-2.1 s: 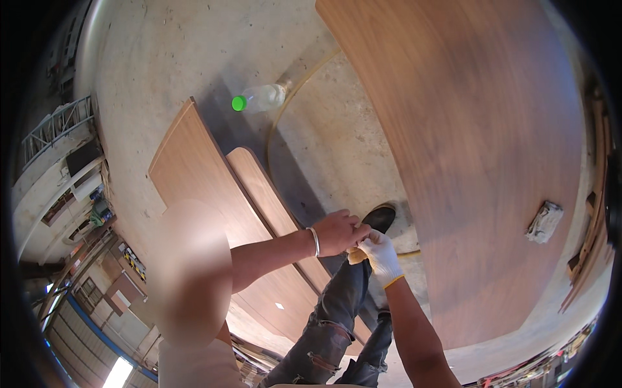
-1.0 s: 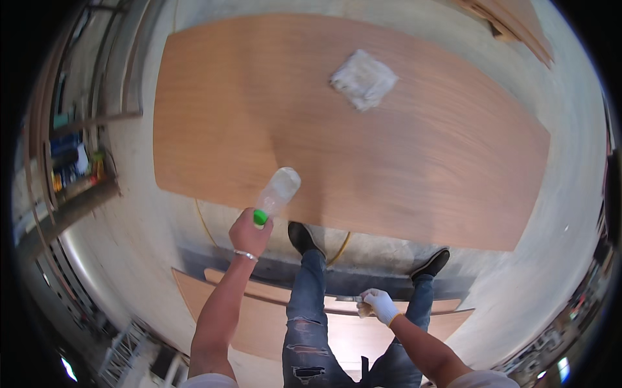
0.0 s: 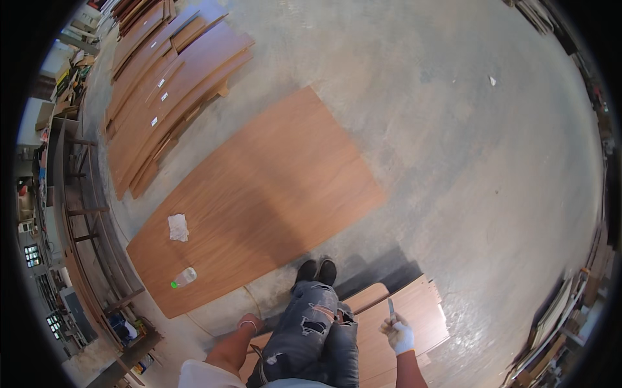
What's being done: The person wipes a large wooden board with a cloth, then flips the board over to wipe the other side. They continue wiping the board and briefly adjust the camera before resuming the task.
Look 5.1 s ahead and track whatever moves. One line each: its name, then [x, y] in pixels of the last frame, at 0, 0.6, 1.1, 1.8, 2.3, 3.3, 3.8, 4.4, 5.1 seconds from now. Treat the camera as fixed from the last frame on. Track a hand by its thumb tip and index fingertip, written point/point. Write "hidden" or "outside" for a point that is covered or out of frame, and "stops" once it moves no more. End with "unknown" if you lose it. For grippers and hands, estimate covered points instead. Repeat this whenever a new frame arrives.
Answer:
small metal scraper blade: [392, 309] [415, 208] [423, 115] [346, 38] [267, 31] [159, 158] [160, 197] [148, 227] [147, 230]
left hand: [260, 321]/[254, 321] [332, 282]/[330, 285] [350, 197]/[351, 205] [371, 149]/[376, 157] [357, 110]/[366, 116] [223, 205]/[230, 207] [221, 225]/[231, 233] [220, 222]/[230, 230] unknown
right hand: [394, 324]/[393, 320] [431, 214]/[423, 209] [442, 112]/[426, 115] [360, 31]/[359, 35] [267, 24]/[268, 29] [158, 155]/[159, 155] [159, 198]/[161, 195] [146, 225]/[148, 223] [144, 229]/[146, 228]

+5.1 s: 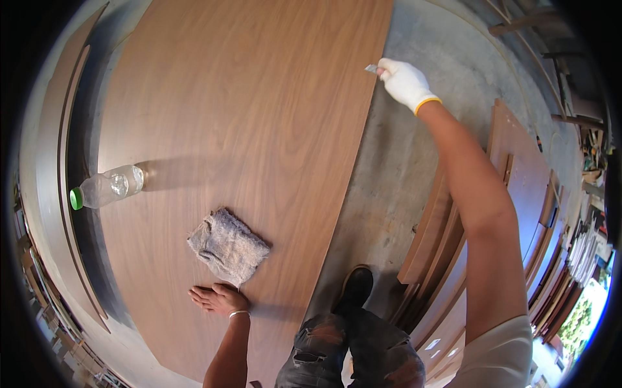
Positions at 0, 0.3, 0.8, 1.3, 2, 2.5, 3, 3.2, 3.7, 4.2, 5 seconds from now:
small metal scraper blade: [372, 69] [360, 106] [335, 188] [352, 128] [342, 162] [371, 73] [381, 47] [382, 42] [372, 68] [353, 124] [323, 224]
right hand: [382, 70]/[380, 70] [370, 108]/[368, 107] [343, 190]/[349, 188] [362, 133]/[361, 131] [352, 166]/[352, 163] [379, 76]/[380, 76] [387, 48]/[387, 50] [388, 42]/[387, 44] [381, 70]/[377, 70] [361, 127]/[361, 126] [331, 226]/[334, 223]

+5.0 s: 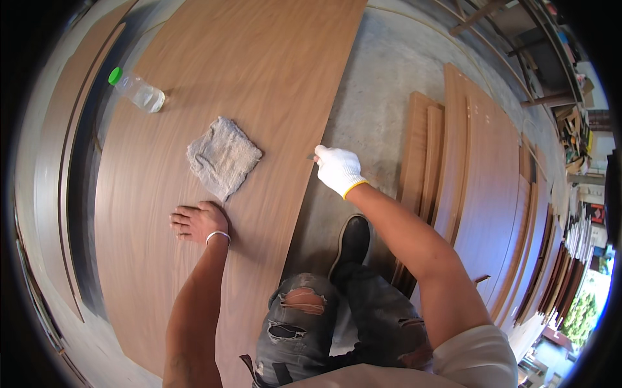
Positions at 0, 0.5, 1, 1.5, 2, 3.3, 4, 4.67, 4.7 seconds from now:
small metal scraper blade: [312, 157] [301, 200] [325, 126] [316, 151] [304, 194] [308, 185] [304, 201] [311, 224] [315, 215]
right hand: [320, 158]/[322, 158] [307, 201]/[311, 200] [331, 127]/[333, 126] [321, 153]/[325, 152] [311, 195]/[316, 194] [317, 190]/[317, 187] [313, 205]/[312, 203] [318, 227]/[316, 223] [320, 217]/[318, 213]

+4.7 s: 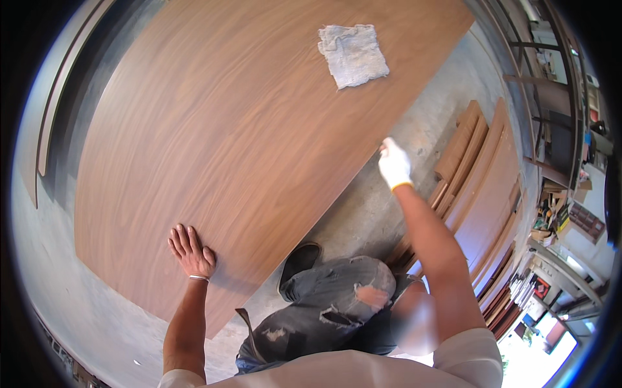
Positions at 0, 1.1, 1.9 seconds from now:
small metal scraper blade: [379, 146] [348, 160] [365, 140]
left hand: [204, 245]/[188, 225] [196, 234]/[181, 213] [194, 234]/[180, 215]
right hand: [384, 149]/[382, 146] [353, 167]/[354, 163] [368, 147]/[369, 146]

